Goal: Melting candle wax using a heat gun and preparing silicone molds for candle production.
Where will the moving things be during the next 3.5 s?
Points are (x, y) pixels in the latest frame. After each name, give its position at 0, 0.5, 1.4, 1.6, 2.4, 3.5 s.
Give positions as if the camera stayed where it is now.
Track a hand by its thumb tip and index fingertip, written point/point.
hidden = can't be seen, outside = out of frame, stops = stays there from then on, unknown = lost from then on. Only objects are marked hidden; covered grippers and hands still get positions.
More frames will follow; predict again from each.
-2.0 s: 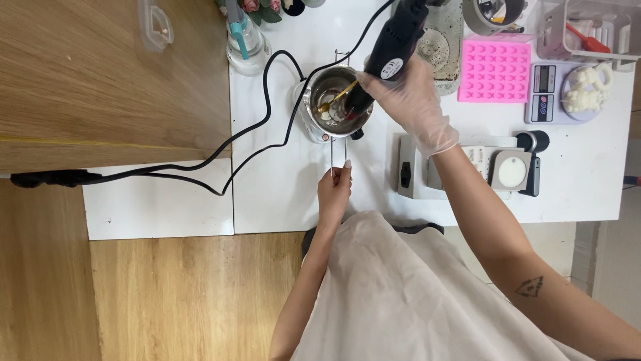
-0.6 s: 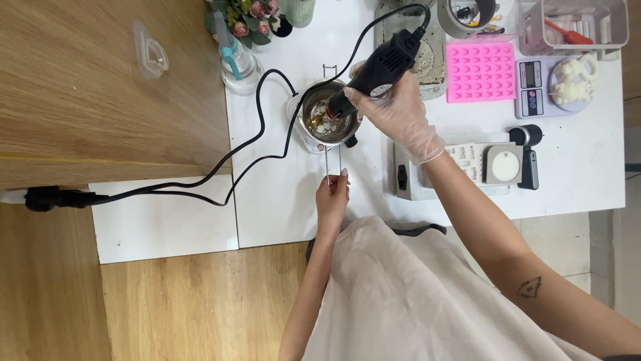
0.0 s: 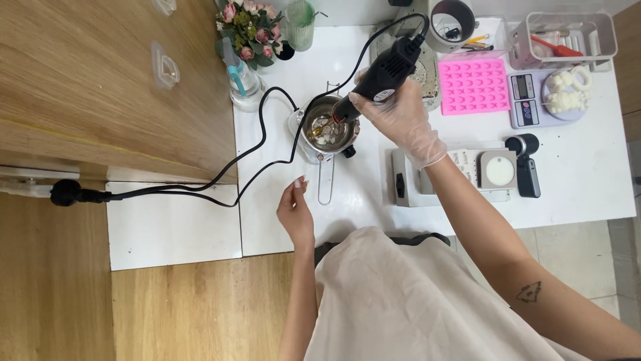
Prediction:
black heat gun with red nozzle: (381, 77) (387, 75) (367, 83) (363, 86) (366, 91) (189, 278)
left hand: (288, 184)/(311, 194) (283, 192)/(297, 191) (266, 209)/(247, 194) (272, 211)/(249, 200) (390, 94)/(364, 65) (227, 266)/(227, 237)
right hand: (353, 98)/(362, 81) (353, 96)/(366, 79) (342, 104)/(349, 87) (340, 110)/(346, 93) (342, 119)/(348, 107) (337, 212)/(326, 195)

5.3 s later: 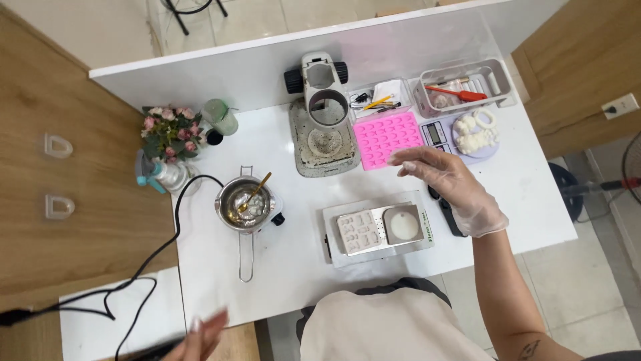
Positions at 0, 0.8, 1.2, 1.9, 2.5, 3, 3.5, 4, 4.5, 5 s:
gold stirring spoon: (254, 193) (254, 193) (254, 193) (245, 183) (250, 176) (255, 167) (264, 175) stops
left hand: (211, 327)/(242, 302) (271, 266)/(226, 269) (248, 250)/(251, 243) (266, 250)/(249, 238) (256, 250)/(238, 230) (252, 252)/(236, 230) (259, 248)/(227, 232) (240, 247)/(203, 235) (300, 252)/(291, 223) (421, 248)/(418, 243)
right hand: (406, 168)/(396, 156) (369, 165)/(358, 155) (280, 150)/(286, 136) (237, 167)/(235, 167) (248, 161)/(249, 167) (251, 161)/(253, 162) (271, 160)/(267, 154) (279, 151)/(284, 146) (444, 182)/(439, 175) (446, 188)/(443, 191)

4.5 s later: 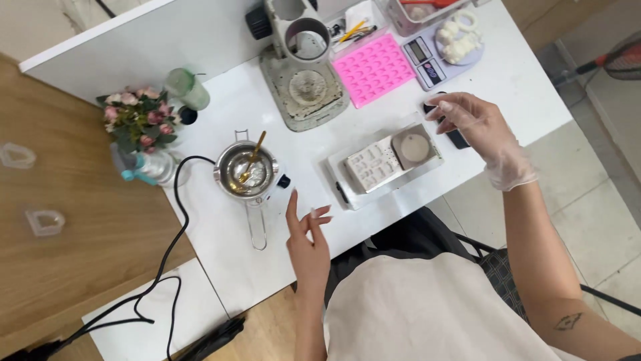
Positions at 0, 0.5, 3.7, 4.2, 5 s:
white paper tissue: (360, 15) (360, 15) (366, 9) (440, 92) (473, 144)
left hand: (312, 216)/(295, 190) (427, 181)/(422, 177) (347, 244)/(342, 223) (468, 114)/(420, 93) (493, 163)/(482, 175)
right hand: (439, 106)/(432, 102) (437, 117)/(434, 121) outside (467, 84)/(472, 82) (498, 141)/(499, 140)

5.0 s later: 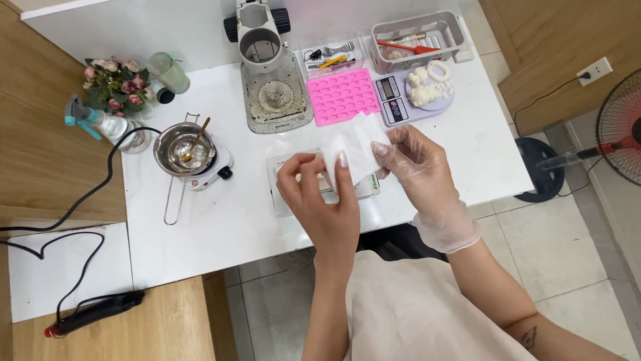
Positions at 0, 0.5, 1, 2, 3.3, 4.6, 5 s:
white paper tissue: (355, 147) (364, 152) (369, 163) (373, 162) (330, 58) stops
gray silicone mold with round white wax: (343, 161) (343, 161) (343, 161) (343, 161) (343, 161) (341, 160) (385, 133)
left hand: (342, 156)/(331, 167) (353, 128)/(354, 159) (362, 126)/(369, 161) (387, 151)/(385, 165) (299, 172)/(285, 155) (353, 206)/(348, 191) (344, 156)/(353, 158)
right hand: (374, 147)/(379, 148) (371, 142)/(368, 135) (383, 126)/(382, 136) (392, 140)/(389, 149) (360, 34)/(376, 21) (347, 140)/(348, 149) (410, 108)/(407, 120)

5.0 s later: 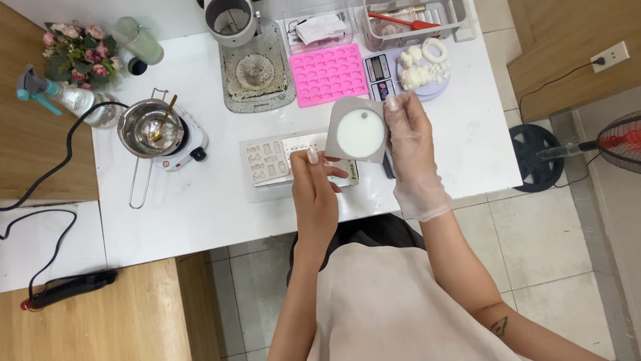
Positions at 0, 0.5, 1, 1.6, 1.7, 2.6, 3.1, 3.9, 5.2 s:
gray silicone mold with round white wax: (360, 131) (368, 173) (370, 179) (373, 178) (374, 177) (375, 177) (376, 178) (381, 175) (340, 151)
left hand: (312, 156)/(325, 156) (321, 168)/(344, 183) (319, 174)/(341, 193) (323, 174)/(345, 191) (324, 176)/(346, 190) (328, 177)/(349, 195) (332, 178)/(350, 192) (342, 159)/(333, 182) (296, 147)/(311, 168)
right hand: (392, 103)/(388, 117) (399, 130)/(396, 156) (407, 139)/(404, 164) (410, 137)/(408, 160) (412, 135)/(409, 159) (410, 134)/(409, 160) (407, 134)/(408, 165) (395, 123)/(410, 153) (373, 134)/(366, 156)

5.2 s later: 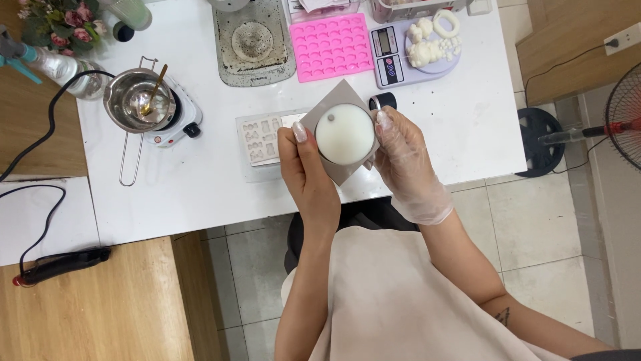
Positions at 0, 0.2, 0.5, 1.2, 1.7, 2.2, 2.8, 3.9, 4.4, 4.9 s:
gray silicone mold with round white wax: (345, 133) (346, 134) (346, 135) (341, 146) (370, 165) (370, 167) (368, 165) (379, 180) (374, 173) (360, 145)
left hand: (299, 128)/(315, 151) (299, 130)/(315, 153) (300, 130)/(316, 151) (308, 145)/(318, 161) (335, 148)/(345, 168) (336, 147)/(341, 167) (331, 145)/(338, 163) (355, 136)/(355, 155) (343, 134)/(346, 153) (319, 140)/(310, 139)
right hand: (382, 115)/(373, 139) (382, 115)/(376, 141) (384, 118)/(379, 146) (387, 136)/(367, 162) (390, 123)/(381, 144) (397, 126)/(382, 146) (395, 123)/(381, 144) (390, 133)/(404, 164) (387, 122)/(384, 153) (394, 124)/(376, 138)

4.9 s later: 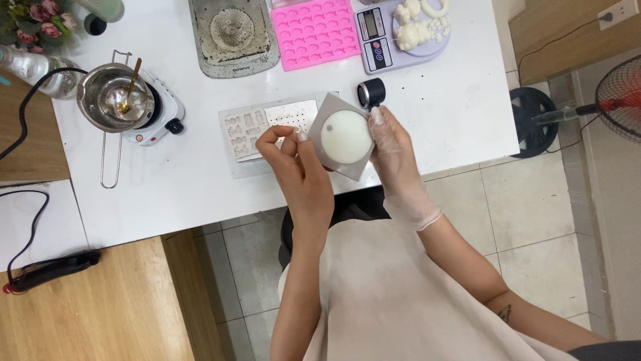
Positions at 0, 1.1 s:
gray silicone mold with round white wax: (346, 136) (350, 148)
left hand: (301, 133)/(293, 131) (306, 129)/(321, 156)

